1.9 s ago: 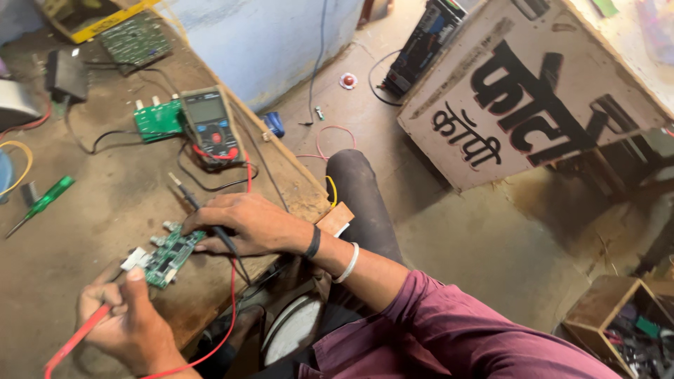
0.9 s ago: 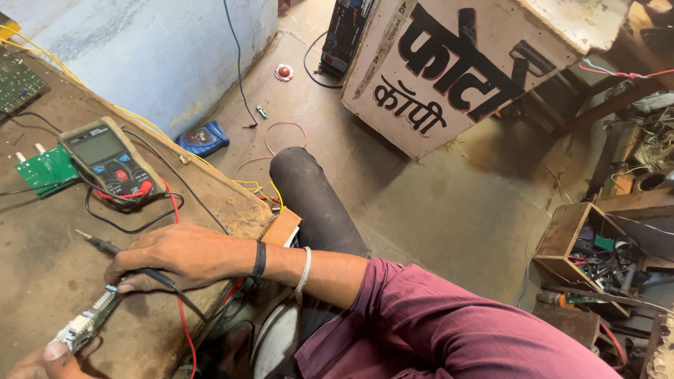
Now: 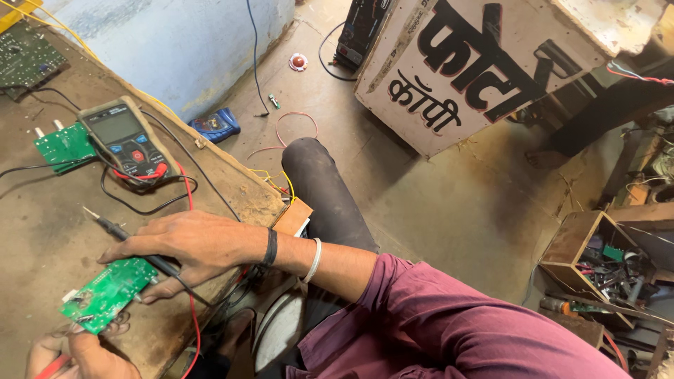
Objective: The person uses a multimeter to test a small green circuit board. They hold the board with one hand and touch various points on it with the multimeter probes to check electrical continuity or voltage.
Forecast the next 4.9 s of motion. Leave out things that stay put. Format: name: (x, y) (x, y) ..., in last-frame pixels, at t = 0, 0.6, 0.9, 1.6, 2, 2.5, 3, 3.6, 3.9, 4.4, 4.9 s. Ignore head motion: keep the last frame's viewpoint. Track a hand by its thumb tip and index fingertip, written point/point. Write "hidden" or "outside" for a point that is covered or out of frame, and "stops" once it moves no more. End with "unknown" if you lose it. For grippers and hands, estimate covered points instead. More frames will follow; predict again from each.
small green circuit board with connectors: (110, 294) (105, 298) (104, 290) (104, 288) (105, 293) (106, 292) (107, 289) (84, 296) (94, 292) (97, 311) (109, 299)
red multimeter probe: (55, 365) (46, 371) (39, 376) outside outside (54, 376) (55, 374) outside outside outside (66, 371)
black multimeter probe: (137, 246) (130, 250) (132, 248) (131, 246) (130, 255) (127, 255) (136, 251) (122, 250) (128, 254) (142, 264) (145, 265)
left hand: (76, 329)/(86, 345) (75, 331)/(86, 356) (71, 342)/(82, 363) (74, 329)/(74, 358) (81, 328)/(85, 352) (85, 326)/(87, 353) (94, 320)/(86, 356) (75, 330)/(65, 363) (84, 321)/(74, 354) (91, 339)/(56, 339) (108, 314)/(60, 311)
right hand: (147, 304)/(102, 262) (145, 303)/(100, 267) (143, 300)/(104, 259) (142, 298)/(103, 256) (137, 308)/(100, 265) (137, 309)/(100, 267) (142, 301)/(105, 259) (141, 315)/(88, 263) (135, 309)/(105, 267) (125, 294)/(125, 277) (124, 284)/(145, 275)

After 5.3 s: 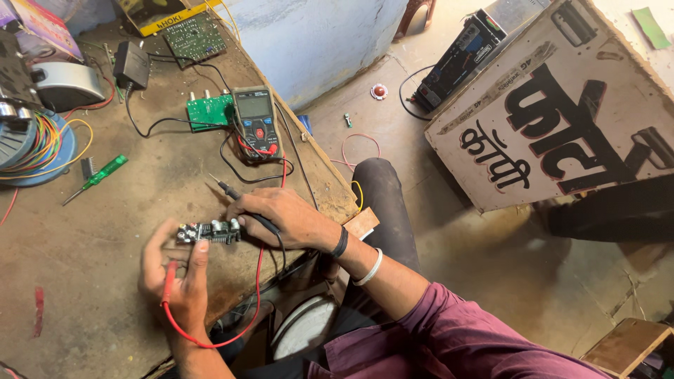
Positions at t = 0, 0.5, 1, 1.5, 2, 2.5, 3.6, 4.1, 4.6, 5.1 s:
red multimeter probe: (170, 278) (178, 277) (177, 279) (174, 272) (177, 272) (176, 277) (179, 274) (181, 274) (192, 275) (204, 269)
left hand: (206, 241)/(172, 223) (213, 243)/(187, 233) (212, 246)/(185, 236) (207, 242)/(181, 240) (211, 241)/(186, 240) (211, 244)/(185, 242) (213, 243)/(186, 242) (214, 243)/(188, 238) (220, 237)/(192, 229) (225, 238)/(198, 230)
right hand: (244, 224)/(233, 217) (239, 227)/(232, 216) (240, 227)/(231, 215) (244, 220)/(237, 207) (245, 221)/(238, 208) (242, 223)/(234, 210) (244, 222)/(236, 207) (244, 222)/(237, 208) (248, 220)/(241, 207) (243, 225)/(246, 212)

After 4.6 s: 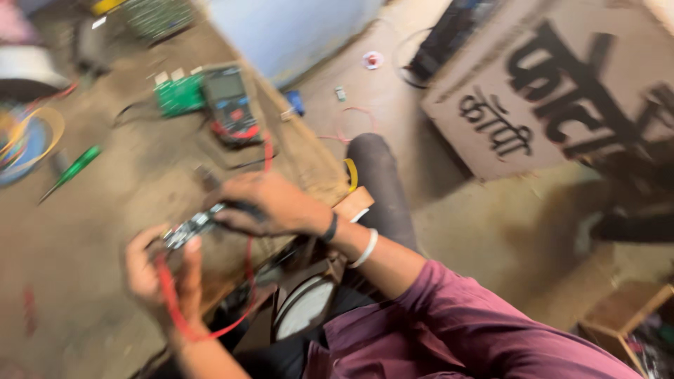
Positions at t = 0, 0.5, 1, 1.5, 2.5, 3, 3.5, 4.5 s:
small green circuit board with connectors: (192, 227) (194, 231) (188, 233) (200, 240) (177, 233) (179, 233) (181, 243) (189, 250)
red multimeter probe: (165, 279) (176, 273) (181, 272) (179, 275) (176, 271) (175, 276) (154, 287) (143, 298)
black multimeter probe: (234, 201) (230, 197) (222, 196) (222, 195) (227, 223) (222, 226) (221, 206) (213, 214)
left hand: (193, 237)/(164, 230) (197, 239)/(167, 232) (195, 235)/(165, 230) (191, 236)/(168, 229) (188, 236)/(153, 235) (185, 240)/(153, 237) (174, 240)/(152, 238) (167, 246)/(160, 241)
right hand: (221, 219)/(213, 206) (217, 224)/(220, 210) (211, 224)/(212, 208) (205, 211)/(207, 197) (209, 233)/(199, 215) (210, 237)/(194, 221) (205, 218)/(189, 191) (206, 228)/(180, 211)

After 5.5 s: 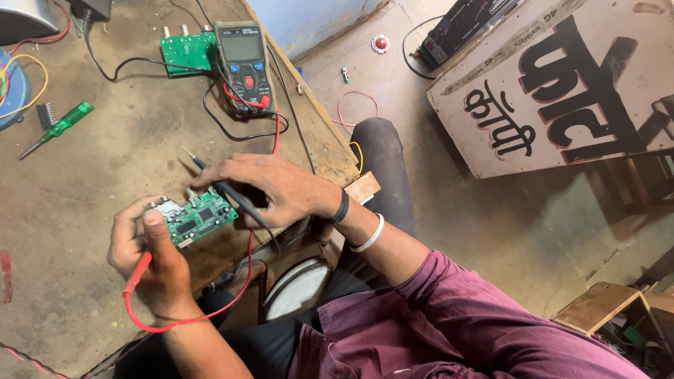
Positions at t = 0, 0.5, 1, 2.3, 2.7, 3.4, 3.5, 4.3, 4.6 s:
left hand: (154, 213)/(159, 205) (154, 211)/(158, 204) (155, 211)/(159, 203) (154, 213)/(156, 204) (155, 212)/(155, 203) (152, 216)/(153, 207) (154, 217)/(154, 206) (157, 230)/(152, 216) (163, 224)/(161, 216)
right hand: (243, 224)/(198, 182) (230, 230)/(197, 183) (229, 229)/(197, 184) (233, 228)/(196, 183) (231, 227)/(196, 184) (230, 230)/(193, 188) (236, 230)/(194, 189) stops

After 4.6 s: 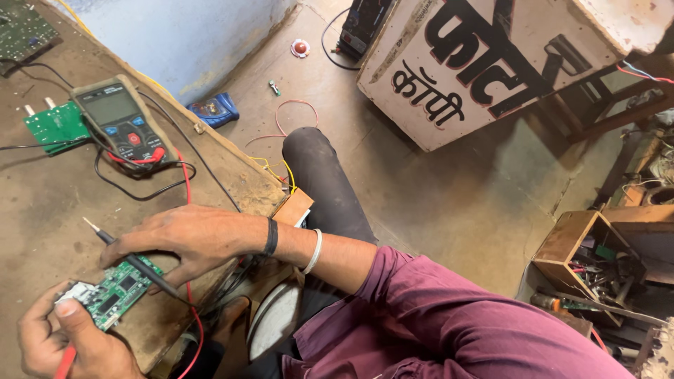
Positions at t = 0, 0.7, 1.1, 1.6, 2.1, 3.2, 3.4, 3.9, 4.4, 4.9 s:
red multimeter probe: (67, 359) (66, 365) (66, 366) (65, 365) (80, 361) (80, 359) (82, 361) outside (84, 373) (85, 369)
black multimeter probe: (133, 260) (130, 260) (130, 261) (131, 261) (142, 267) (136, 263) (126, 263) (145, 260) (151, 255) (150, 254)
left hand: (75, 312)/(80, 301) (70, 311)/(75, 299) (71, 309)/(75, 298) (69, 308)/(73, 293) (73, 301)/(77, 285) (72, 303)/(72, 288) (75, 307)/(73, 291) (82, 316)/(72, 293) (91, 312)/(79, 288) (92, 308)/(80, 287)
right hand: (162, 290)/(104, 263) (161, 288)/(101, 263) (160, 288)/(101, 263) (158, 287)/(100, 263) (166, 294)/(112, 261) (146, 299)/(99, 254) (139, 307)/(94, 260) (132, 286)/(123, 267) (141, 280)/(130, 260) (140, 279)/(129, 262)

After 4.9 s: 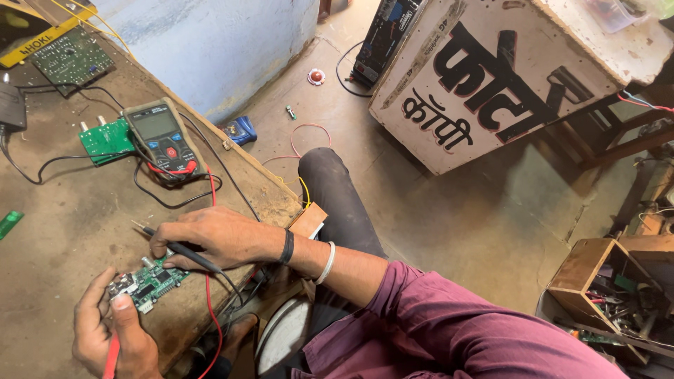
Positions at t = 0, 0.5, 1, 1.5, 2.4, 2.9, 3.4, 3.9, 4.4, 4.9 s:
small green circuit board with connectors: (148, 282) (146, 283) (140, 285) (137, 284) (132, 284) (124, 281) (125, 289) (125, 290) (122, 294) (113, 289)
red multimeter probe: (112, 354) (110, 356) (113, 365) (114, 366) (110, 369) (104, 367) (101, 370) (92, 373) (83, 374) (89, 376)
left hand: (122, 296)/(111, 278) (122, 296)/(109, 278) (120, 298)/(106, 276) (117, 301)/(111, 282) (108, 307)/(94, 286) (100, 309)/(88, 287) (95, 310)/(86, 285) (95, 307)/(107, 291) (83, 313)/(100, 294) (91, 307)/(71, 287)
right hand: (168, 269)/(159, 254) (167, 270)/(158, 254) (163, 272)/(153, 253) (161, 267)/(147, 252) (162, 267)/(146, 255) (160, 266)/(150, 254) (161, 265)/(151, 257) (162, 281)/(151, 265) stops

